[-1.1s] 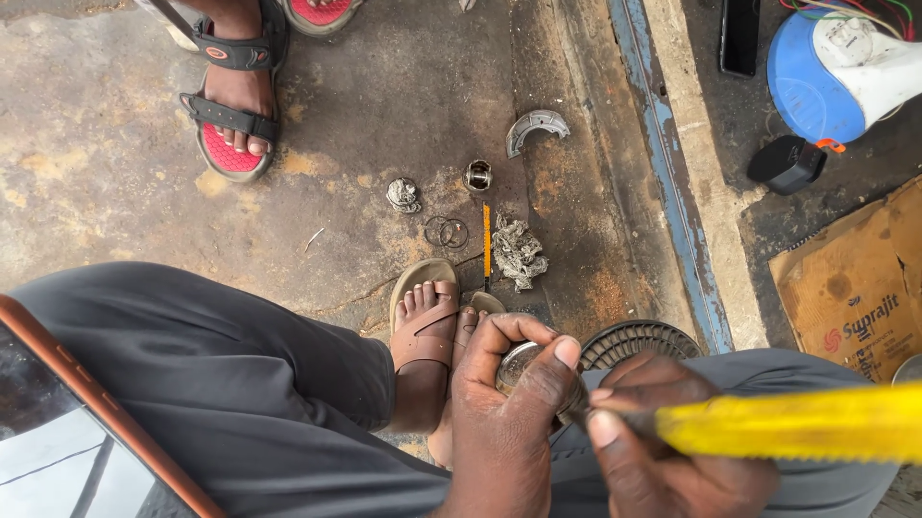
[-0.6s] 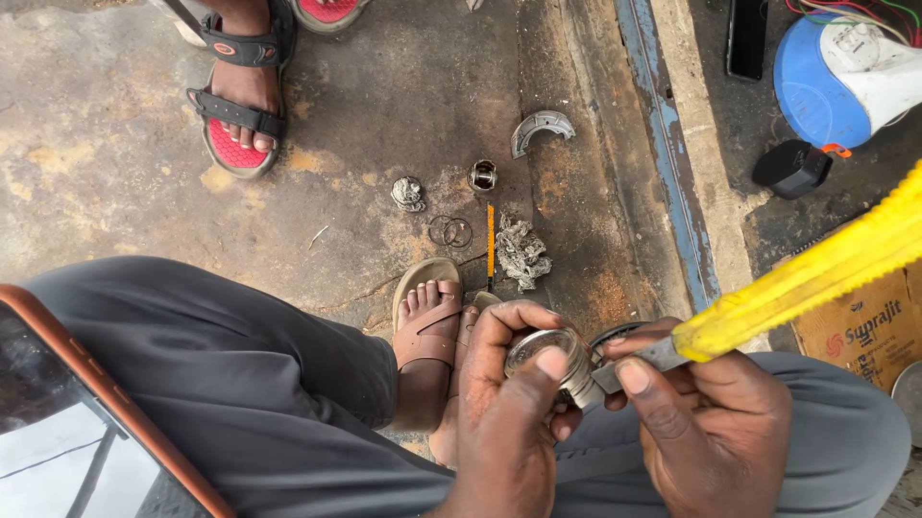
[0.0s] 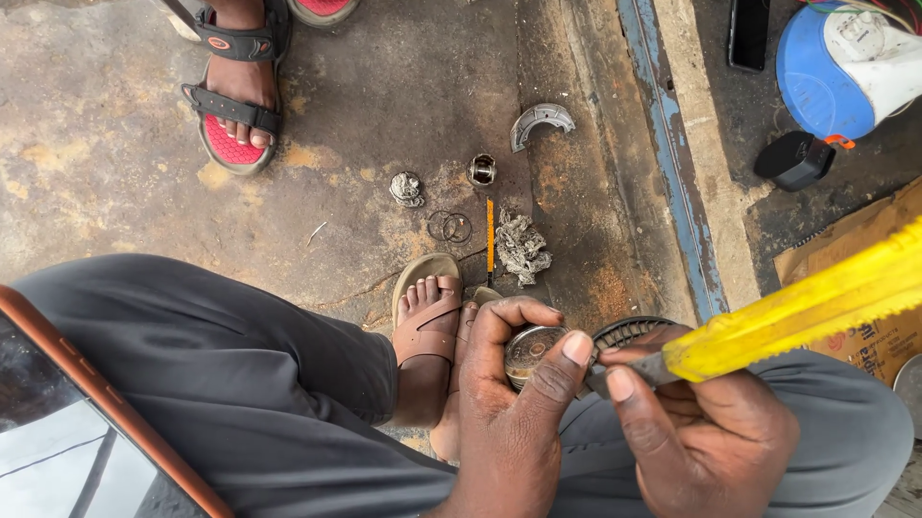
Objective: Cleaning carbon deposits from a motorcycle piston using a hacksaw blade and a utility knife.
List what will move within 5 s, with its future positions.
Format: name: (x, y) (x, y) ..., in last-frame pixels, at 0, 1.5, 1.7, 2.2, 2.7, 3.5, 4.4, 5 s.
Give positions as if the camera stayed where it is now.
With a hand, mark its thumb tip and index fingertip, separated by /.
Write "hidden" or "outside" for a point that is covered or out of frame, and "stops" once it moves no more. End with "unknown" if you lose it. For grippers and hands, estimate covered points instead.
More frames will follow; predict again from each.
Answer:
metal motorcycle piston: (542, 361) (541, 359) (541, 360) (540, 359) (541, 362) (541, 362) (567, 369) (555, 365)
yellow utility knife: (778, 317) (774, 327) (773, 334) (775, 333) (771, 356) (768, 375) (790, 336) (783, 336)
left hand: (578, 341)/(555, 323) (569, 344)/(556, 321) (568, 343)/(554, 321) (565, 343)/(550, 321) (566, 346)/(553, 324) (567, 349)/(560, 326) (578, 348)/(542, 324) (556, 327)/(544, 304)
right hand: (623, 383)/(625, 352) (626, 378)/(632, 354) (625, 379)/(628, 356) (621, 378)/(626, 356) (623, 378)/(626, 360) (615, 389)/(623, 365) (654, 372)/(654, 354) (628, 368)/(634, 341)

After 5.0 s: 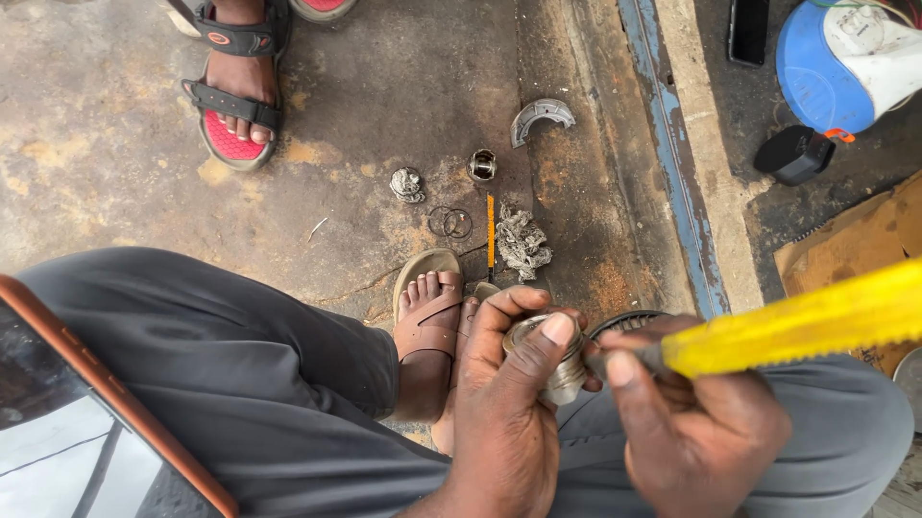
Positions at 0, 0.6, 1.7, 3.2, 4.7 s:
metal motorcycle piston: (550, 360) (530, 376) (535, 366) (553, 369) (557, 381)
yellow utility knife: (778, 328) (771, 355) (746, 335) (786, 312) (783, 394)
left hand: (550, 322)/(540, 299) (483, 313)/(531, 328) (504, 316)/(536, 301) (515, 321)/(551, 328) (521, 332)/(554, 339)
right hand: (623, 362)/(629, 335) (617, 379)/(633, 346) (587, 394)/(590, 371) (641, 354)/(650, 322) (623, 368)/(629, 352)

